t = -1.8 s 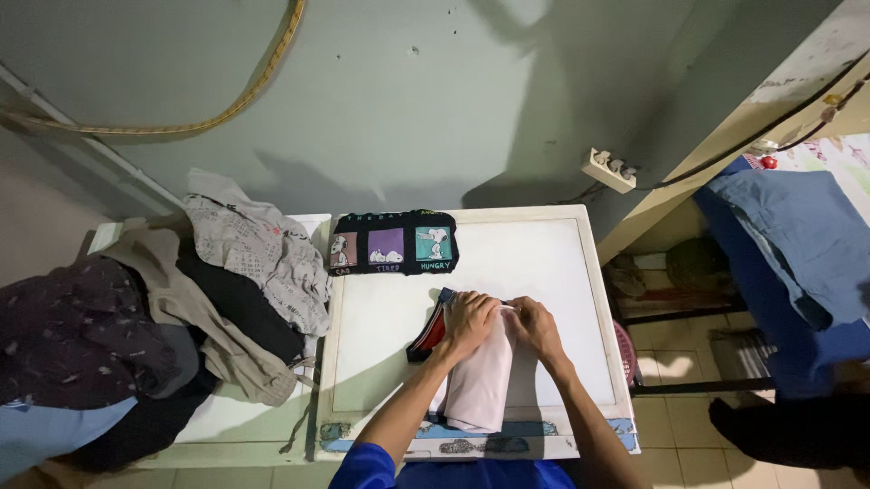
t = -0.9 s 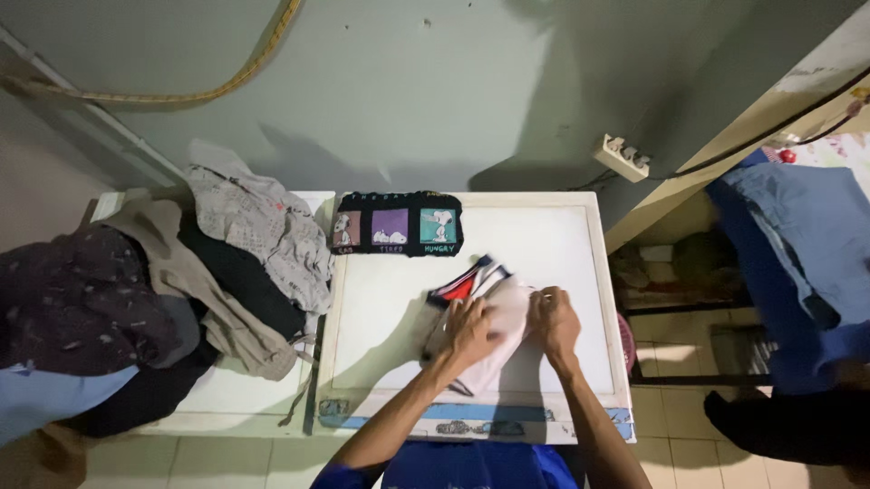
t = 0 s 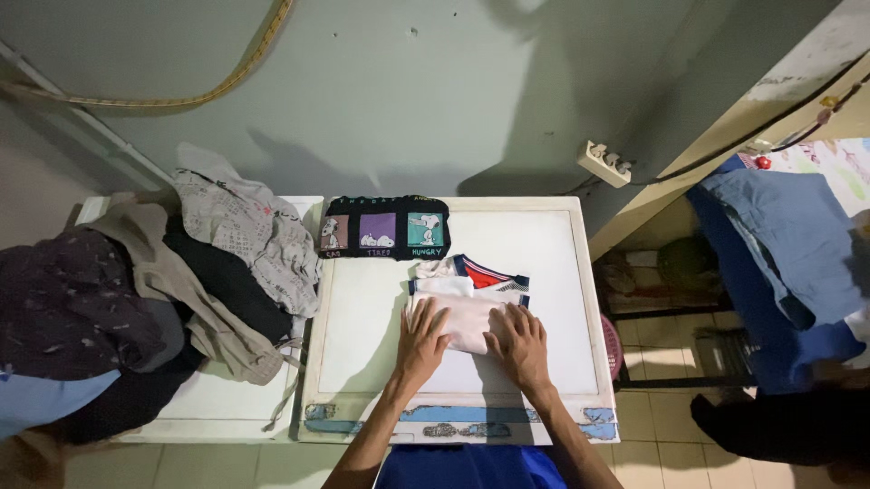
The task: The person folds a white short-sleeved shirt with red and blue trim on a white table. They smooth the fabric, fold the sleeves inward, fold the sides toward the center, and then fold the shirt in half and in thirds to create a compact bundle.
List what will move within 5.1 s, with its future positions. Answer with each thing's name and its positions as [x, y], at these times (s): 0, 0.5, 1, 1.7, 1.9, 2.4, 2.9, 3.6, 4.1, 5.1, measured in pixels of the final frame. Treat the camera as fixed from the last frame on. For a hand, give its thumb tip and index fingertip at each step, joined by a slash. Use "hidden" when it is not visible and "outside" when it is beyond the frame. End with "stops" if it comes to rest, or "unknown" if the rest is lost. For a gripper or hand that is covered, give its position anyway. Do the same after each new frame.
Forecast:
white shirt with red and blue trim: [469, 310] [469, 307] [467, 302] [476, 306] [475, 306] [466, 308] [464, 305] [467, 295] [471, 303] [474, 292]
left hand: [451, 335]/[447, 307] [453, 340]/[446, 307] [440, 326]/[427, 294] [418, 306]/[415, 305] [420, 305]/[414, 304] [410, 307]/[410, 307] [457, 347]/[459, 310] [443, 327]/[462, 299] [437, 335]/[444, 308] [440, 275]/[441, 253]
right hand: [487, 334]/[497, 308] [484, 338]/[494, 307] [478, 354]/[481, 310] [436, 313]/[428, 293] [434, 315]/[428, 297] [477, 332]/[470, 313] [480, 345]/[471, 312] [487, 339]/[478, 307] [524, 340]/[516, 317] [517, 274]/[523, 259]

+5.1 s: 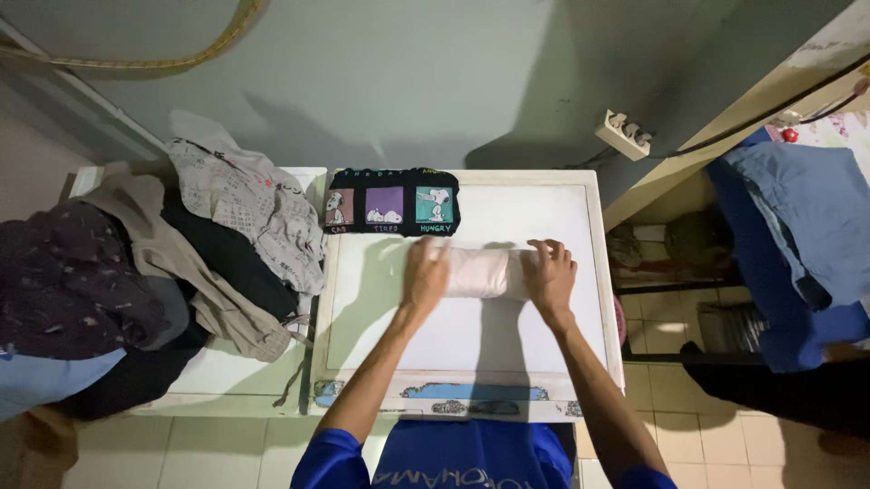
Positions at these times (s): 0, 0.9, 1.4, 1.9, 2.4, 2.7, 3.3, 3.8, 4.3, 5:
white shirt with red and blue trim: [481, 273] [479, 277] [476, 278] [474, 275] [472, 277] [471, 277] [472, 279] [474, 299] [482, 310] [487, 309]
left hand: [446, 255]/[448, 232] [476, 277]/[469, 251] [464, 278]/[448, 247] [455, 272]/[443, 246] [423, 274]/[415, 275] [421, 274]/[416, 275] [419, 279]/[408, 260] [440, 263]/[435, 249] [472, 255]/[472, 247] [469, 247]/[471, 244]
right hand: [526, 256]/[532, 241] [527, 267]/[524, 261] [502, 278]/[497, 252] [499, 277]/[508, 255] [509, 280]/[516, 256] [509, 280]/[516, 257] [507, 284]/[518, 263] [493, 329]/[518, 320] [490, 256]/[493, 242] [484, 248]/[485, 243]

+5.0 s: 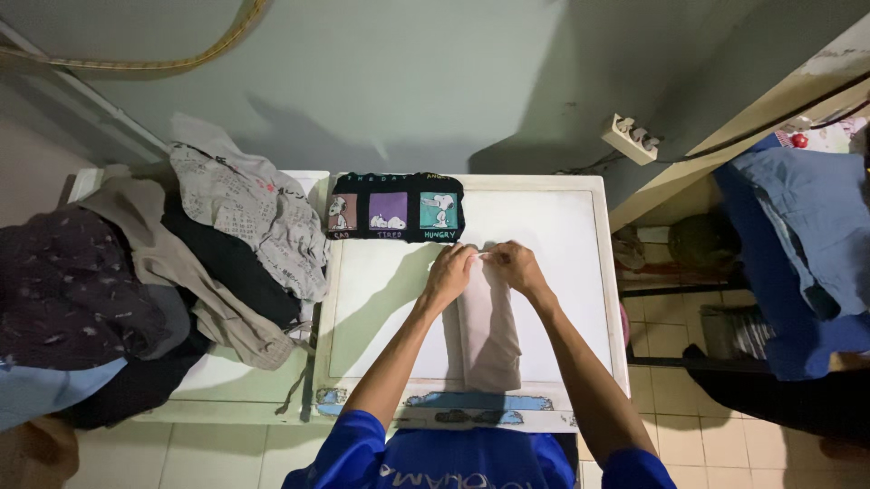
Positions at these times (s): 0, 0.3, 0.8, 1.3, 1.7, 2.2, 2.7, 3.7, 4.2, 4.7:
white shirt with red and blue trim: [489, 319] [489, 319] [483, 321] [482, 305] [484, 302] [482, 295] [478, 298] [476, 316] [472, 327] [476, 329]
left hand: [472, 257]/[473, 253] [471, 254]/[474, 250] [475, 316]/[481, 296] [479, 318]/[484, 287] [478, 376]/[482, 348] [471, 357]/[478, 349] [484, 343]/[488, 322] [442, 297]/[414, 277] [432, 315]/[408, 292] [433, 323]/[406, 304]
right hand: [486, 257]/[488, 252] [490, 255]/[488, 250] [496, 295]/[497, 276] [487, 320]/[489, 296] [494, 353]/[494, 323] [493, 359]/[490, 343] [499, 347]/[506, 315] [520, 312]/[538, 310] [515, 319]/[528, 306] [517, 312]/[525, 294]

